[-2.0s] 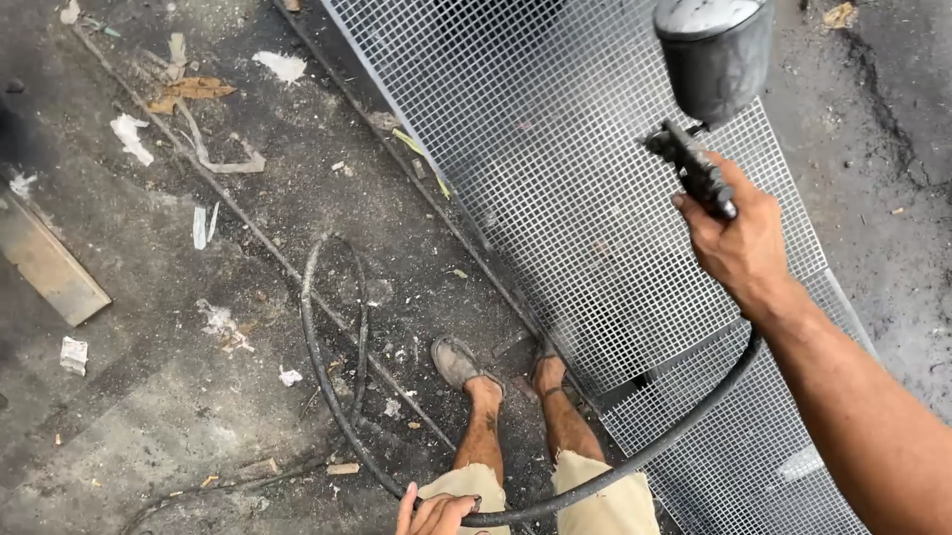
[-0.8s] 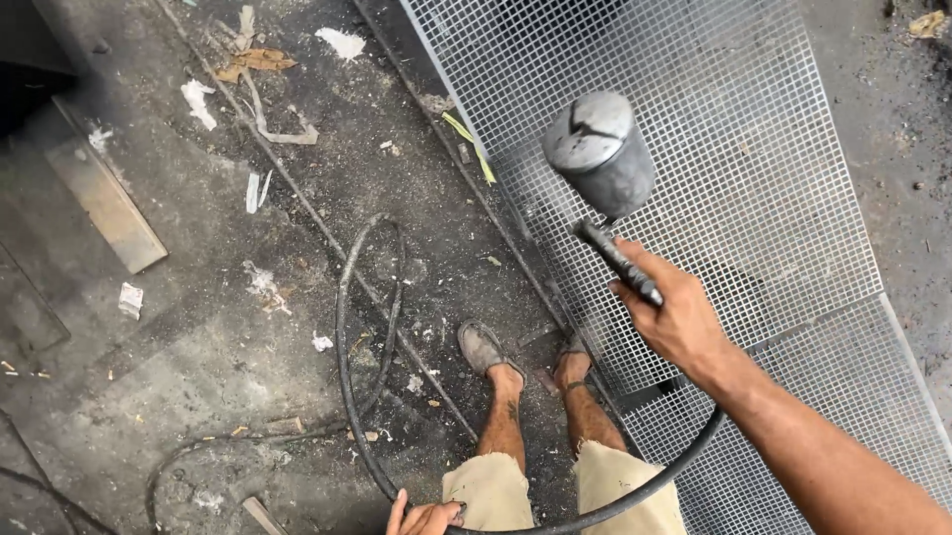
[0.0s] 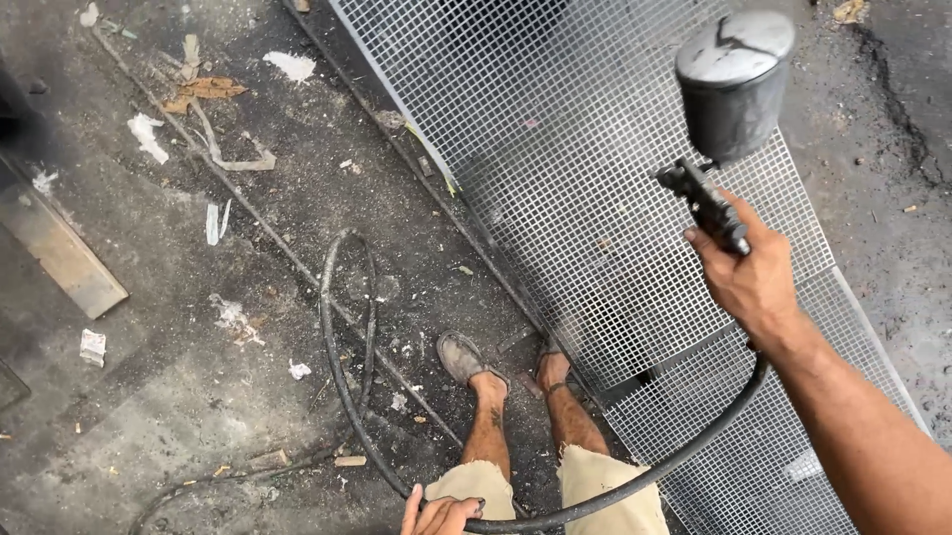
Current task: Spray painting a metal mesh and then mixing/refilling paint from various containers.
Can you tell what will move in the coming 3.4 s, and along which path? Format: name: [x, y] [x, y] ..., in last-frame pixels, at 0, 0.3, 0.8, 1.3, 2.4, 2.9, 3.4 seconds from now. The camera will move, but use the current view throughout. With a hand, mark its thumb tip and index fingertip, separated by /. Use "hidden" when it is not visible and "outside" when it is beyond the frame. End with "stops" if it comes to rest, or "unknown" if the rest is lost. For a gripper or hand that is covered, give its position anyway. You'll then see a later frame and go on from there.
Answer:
metal spray gun with paint cup: [714, 163] [845, 115] [870, 110] [646, 225] [856, 140] [947, 388] [882, 441]
round metal spray cup lid: [735, 48] [712, 70] [677, 103] [646, 133] [938, 8] outside outside
black air hose: [351, 413] [373, 388] [382, 383] [345, 421] [372, 409] [266, 470] [154, 491]
left hand: [494, 517]/[482, 510] [520, 495]/[516, 496] [541, 504]/[533, 492] [467, 530]/[462, 516] [522, 529]/[504, 508] outside outside
right hand: [690, 233]/[703, 194] [799, 166]/[828, 143] [825, 154]/[853, 146] [651, 294]/[651, 252] [809, 185]/[849, 157] [879, 436]/[892, 444] [767, 477]/[737, 480]

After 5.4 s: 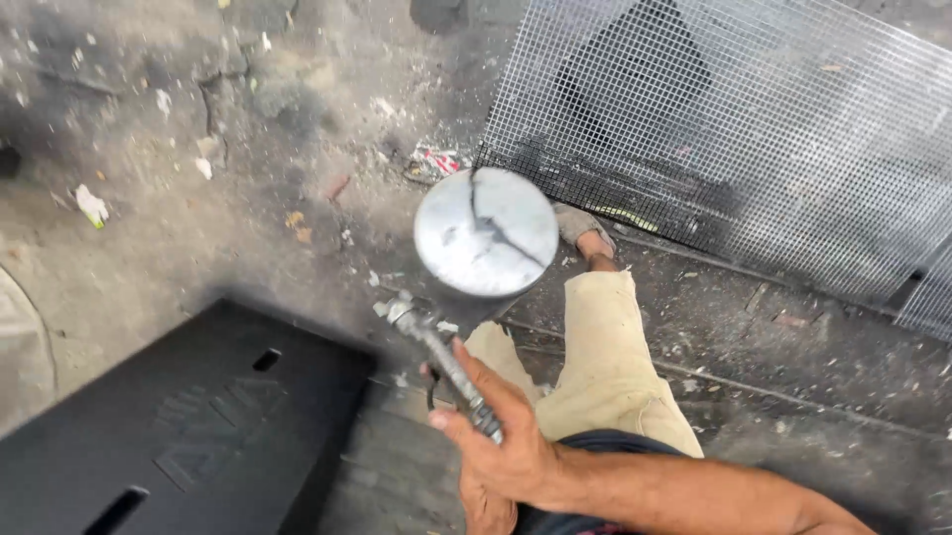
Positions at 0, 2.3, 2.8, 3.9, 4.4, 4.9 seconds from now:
metal spray gun with paint cup: [446, 339] hidden outside outside outside outside
round metal spray cup lid: [485, 232] hidden outside outside outside outside
black air hose: hidden [761, 411] outside hidden hidden hidden

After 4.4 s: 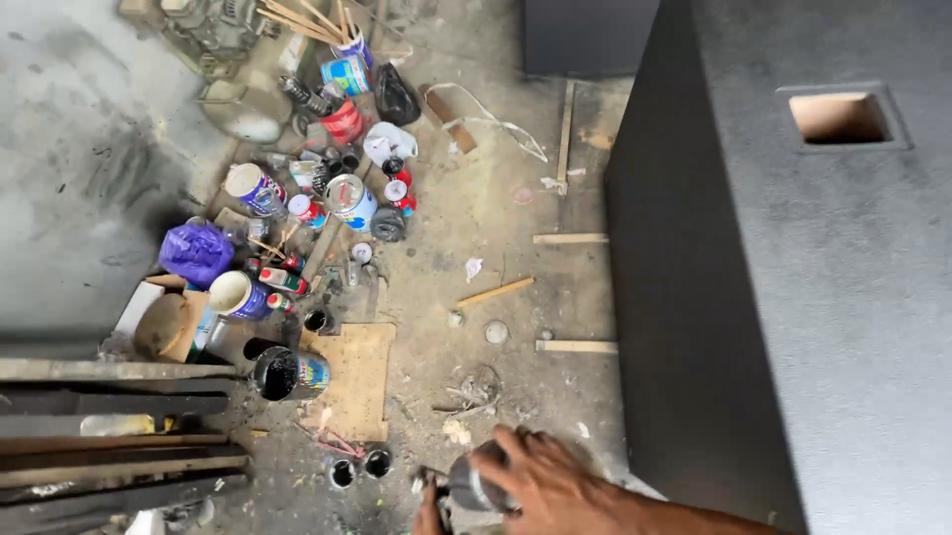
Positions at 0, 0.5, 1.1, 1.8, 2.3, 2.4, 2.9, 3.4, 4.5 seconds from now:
metal spray gun with paint cup: [454, 490] [426, 370] [341, 201] [386, 216] [381, 210] [380, 208] [378, 205] [380, 196] [384, 200]
round metal spray cup lid: [488, 473] [419, 248] [395, 115] [434, 184] stops
small red can of black paint: [399, 174] [399, 174] [399, 174] [399, 174] [395, 169] [394, 167] [382, 150] [364, 152] [356, 156]
right hand: [497, 526]/[470, 458] [423, 299]/[415, 267] [417, 147]/[421, 128] [452, 200]/[435, 189] [401, 180]/[397, 153] [398, 180]/[393, 153] [389, 166]/[380, 134] [373, 167]/[360, 138] [368, 168]/[360, 152]

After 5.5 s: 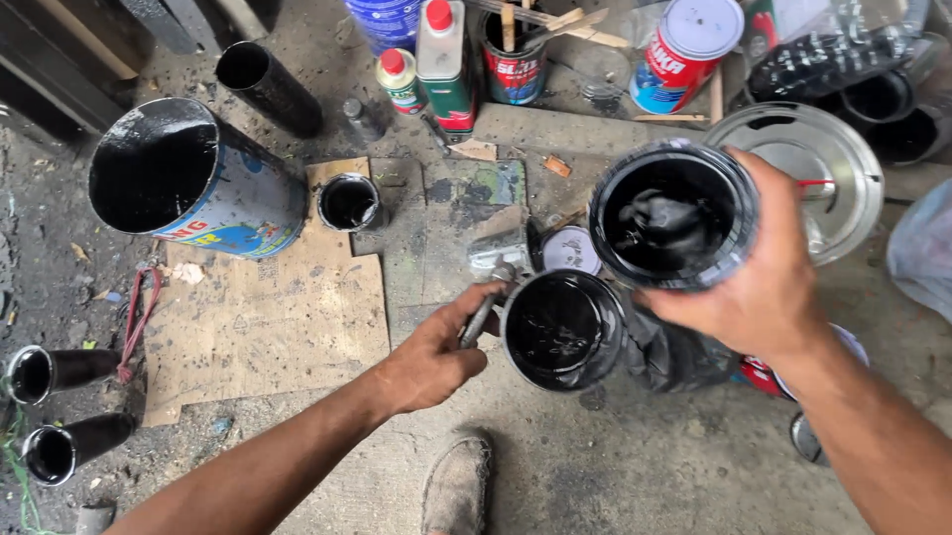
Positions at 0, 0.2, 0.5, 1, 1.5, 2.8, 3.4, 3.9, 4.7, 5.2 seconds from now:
metal spray gun with paint cup: [543, 325] [466, 300] [405, 298] [374, 302] [435, 283] [426, 320] [448, 317] [424, 322] [536, 331] [828, 447]
small red can of black paint: [672, 217] [574, 159] [541, 155] [536, 168] stops
small white paint can lid: [571, 253] [571, 253] [571, 253] [571, 253] [571, 253] [556, 254] [553, 161] [526, 154] [553, 151] [553, 151]
left hand: [476, 364]/[518, 300] [417, 345]/[452, 265] [386, 337]/[400, 279] [368, 338]/[368, 324] [438, 327]/[444, 333] [418, 353]/[422, 296] [416, 356]/[429, 286] [407, 354]/[411, 292] [530, 332]/[540, 284] [692, 476]/[733, 337]
right hand: [635, 283]/[731, 155] [548, 208]/[625, 113] [521, 192]/[579, 130] [557, 270]/[580, 217] [773, 407]/[822, 334] [556, 289]/[560, 245] [535, 214]/[558, 152] [511, 196]/[529, 146] [770, 435]/[821, 409] unknown

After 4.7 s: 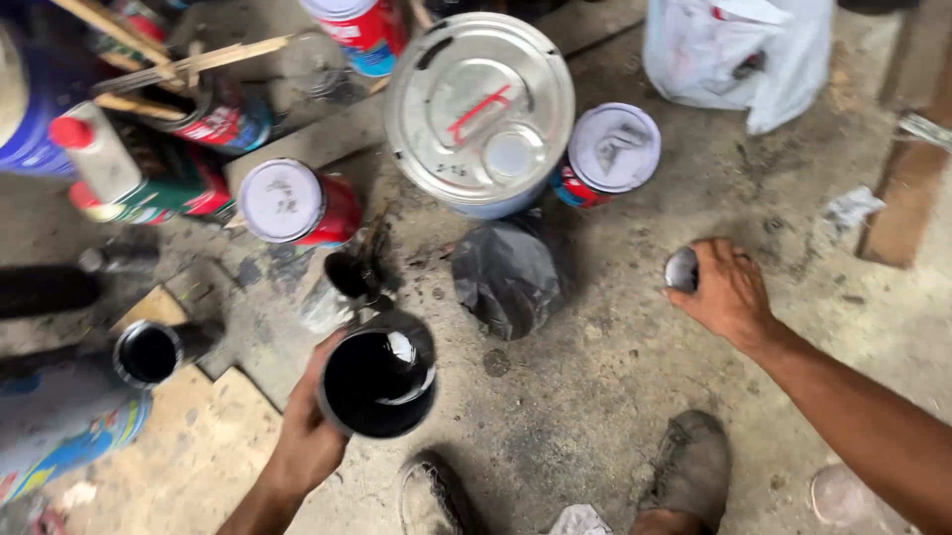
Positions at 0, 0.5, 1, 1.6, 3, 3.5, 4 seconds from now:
metal spray gun with paint cup: [375, 379] [515, 460] hidden hidden hidden hidden hidden
left hand: [367, 386]/[355, 332] outside/[397, 394] unknown

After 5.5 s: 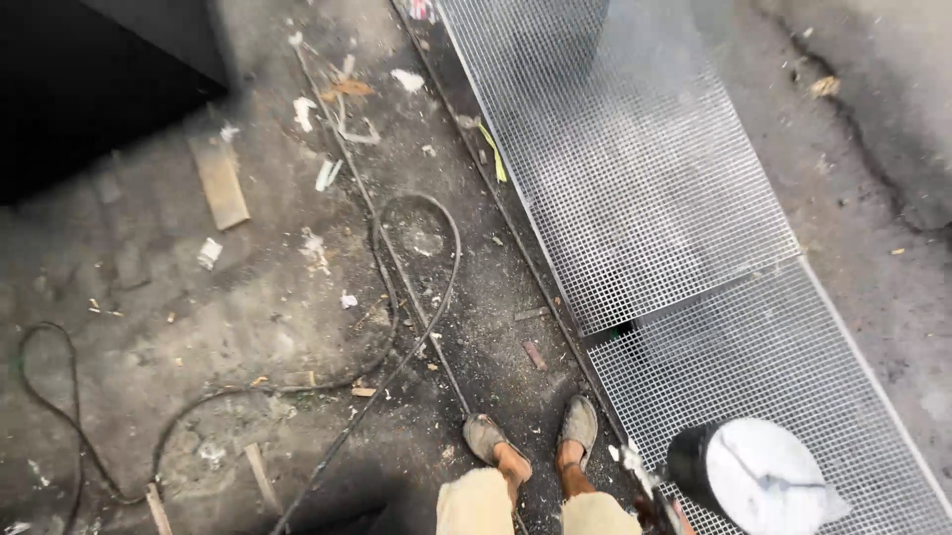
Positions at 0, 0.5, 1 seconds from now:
black air hose: hidden [378, 314] [387, 232]

